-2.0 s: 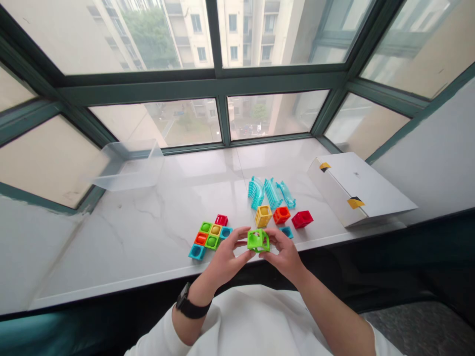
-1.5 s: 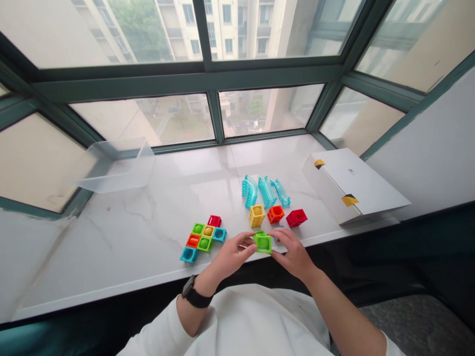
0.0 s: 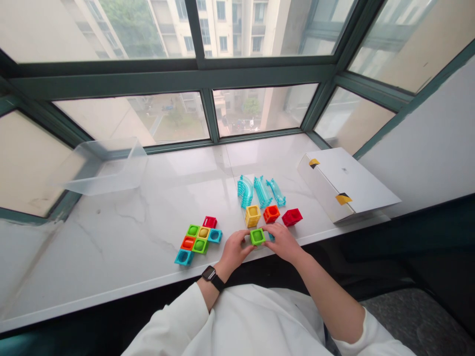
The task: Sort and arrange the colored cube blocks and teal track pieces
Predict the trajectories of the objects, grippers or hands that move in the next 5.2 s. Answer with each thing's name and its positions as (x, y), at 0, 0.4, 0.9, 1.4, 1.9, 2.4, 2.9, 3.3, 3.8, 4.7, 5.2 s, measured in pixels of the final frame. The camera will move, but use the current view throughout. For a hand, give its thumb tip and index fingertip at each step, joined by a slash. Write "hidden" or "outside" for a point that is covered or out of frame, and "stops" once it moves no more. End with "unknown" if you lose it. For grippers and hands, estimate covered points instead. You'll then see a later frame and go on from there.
blue cube block: (215, 235) (215, 235) (215, 235) (215, 235) (215, 235) (215, 235) (215, 235) (215, 236) (218, 238) (240, 230) (230, 247)
left hand: (254, 245)/(252, 234) (254, 245)/(252, 234) (254, 247)/(252, 234) (254, 247)/(252, 234) (254, 247)/(252, 234) (235, 243)/(230, 230) (183, 240)/(185, 231) (204, 234)/(210, 223) (209, 234)/(214, 227) (211, 236)/(215, 225) (227, 252)/(236, 253)
right hand: (265, 242)/(259, 230) (265, 243)/(259, 230) (264, 243)/(259, 230) (265, 242)/(260, 230) (269, 242)/(265, 224) (272, 231)/(267, 222) (222, 243)/(214, 231) (219, 243)/(213, 233) (223, 245)/(216, 234) (246, 242)/(248, 221) (243, 253)/(238, 239)

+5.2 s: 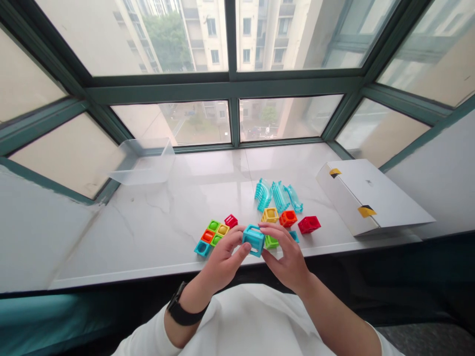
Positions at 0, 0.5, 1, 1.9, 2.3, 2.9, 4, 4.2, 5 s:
blue cube block: (253, 239) (255, 237) (254, 239) (290, 233) (305, 234) (306, 234) (296, 235) stops
left hand: (250, 243)/(257, 246) (251, 246)/(244, 246) (247, 241)/(247, 240) (275, 241)/(276, 232) (279, 248)/(285, 244) (292, 254)/(297, 247) (287, 256)/(290, 248) stops
right hand: (264, 247)/(261, 232) (260, 250)/(261, 228) (261, 253)/(263, 227) (295, 242)/(293, 226) (310, 240)/(307, 226) (312, 242)/(307, 228) (302, 242)/(297, 227) stops

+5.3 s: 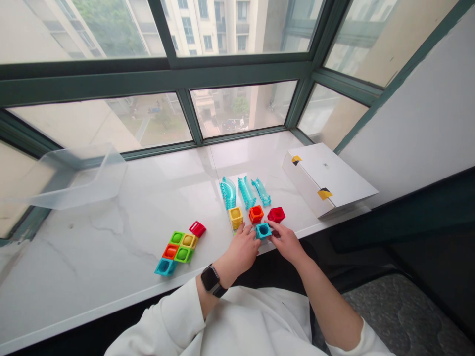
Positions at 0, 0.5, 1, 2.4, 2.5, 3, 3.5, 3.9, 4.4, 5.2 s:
blue cube block: (165, 268) (165, 268) (165, 268) hidden hidden hidden (162, 264) (170, 262) (152, 255) (198, 244)
left hand: (259, 252)/(259, 245) (259, 252)/(259, 243) (251, 252)/(257, 251) (182, 248)/(181, 238) (183, 249)/(181, 238) (185, 249)/(183, 237) (164, 260)/(163, 243) (169, 272)/(170, 256) (150, 263)/(144, 251) (186, 258)/(197, 237)
right hand: (270, 236)/(264, 222) (270, 236)/(264, 221) (280, 234)/(272, 220) (275, 223)/(283, 198) (278, 222)/(285, 198) (248, 222)/(240, 212) (195, 262)/(182, 246) (187, 267)/(178, 255) (189, 262)/(181, 249) (196, 265)/(190, 250)

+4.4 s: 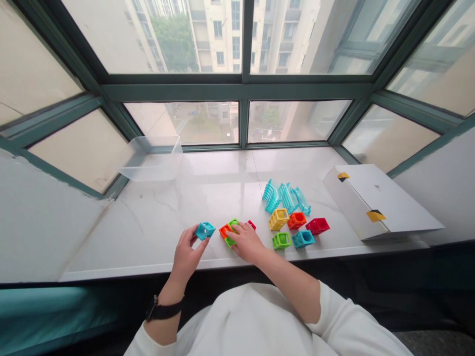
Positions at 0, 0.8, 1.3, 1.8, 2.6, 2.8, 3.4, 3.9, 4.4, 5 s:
blue cube block: (205, 231) (256, 230) (260, 229) (264, 232) (290, 236) (307, 233) (333, 233) (321, 232) (313, 232) (310, 234)
left hand: (207, 237)/(201, 227) (253, 236)/(255, 223) (258, 241)/(252, 222) (266, 242)/(263, 223) (286, 247)/(285, 226) (292, 247)/(291, 224) (304, 245)/(309, 229) (302, 244)/(305, 230) (301, 245)/(302, 228) (303, 244)/(301, 233)
right hand: (232, 247)/(226, 233) (256, 246)/(249, 232) (261, 240)/(251, 234) (270, 238)/(266, 238) (293, 243)/(293, 222) (307, 241)/(310, 220) (334, 240)/(339, 224) (324, 238)/(324, 224) (316, 238)/(315, 223) (316, 239)/(311, 223)

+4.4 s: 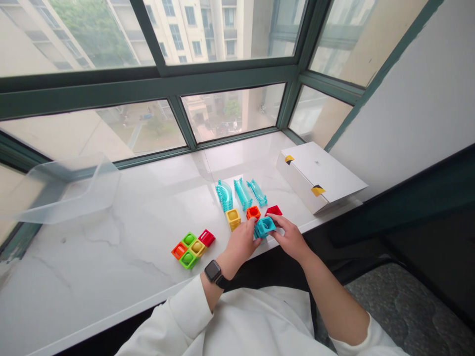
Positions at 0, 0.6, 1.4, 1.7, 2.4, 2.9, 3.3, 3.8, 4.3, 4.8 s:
left hand: (260, 240)/(258, 223) (261, 238)/(258, 228) (261, 239)/(258, 228) (261, 239)/(258, 230) (261, 237)/(259, 228) (258, 242)/(256, 222) (183, 235)/(180, 226) (175, 253)/(176, 242) (178, 260)/(181, 252) (192, 269)/(191, 264)
right hand: (270, 231)/(267, 215) (270, 231)/(263, 216) (270, 232)/(263, 217) (269, 233)/(264, 215) (269, 234)/(263, 219) (269, 233)/(263, 218) (270, 235)/(266, 215) (261, 227)/(254, 218) (196, 266)/(190, 250) (199, 263)/(185, 250)

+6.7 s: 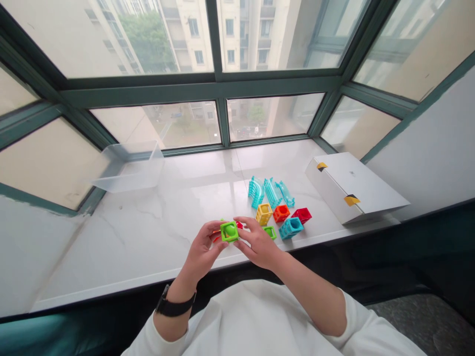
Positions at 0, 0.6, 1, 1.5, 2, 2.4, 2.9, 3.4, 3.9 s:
green cube block: (229, 231) (241, 228) (242, 225) (246, 224) (279, 215) (284, 224) (273, 234) (270, 235) (269, 233)
left hand: (226, 241)/(223, 226) (237, 240)/(234, 225) (238, 236)/(237, 222) (243, 230)/(240, 215) (261, 242)/(258, 224) (265, 243)/(262, 227) (268, 244)/(267, 227) (263, 241)/(263, 225) (263, 241)/(263, 226)
right hand: (235, 242)/(229, 233) (245, 241)/(234, 231) (248, 242)/(241, 223) (254, 240)/(255, 215) (279, 224)/(282, 207) (286, 233)/(286, 215) (281, 241)/(275, 225) (279, 241)/(274, 224) (276, 239)/(271, 224)

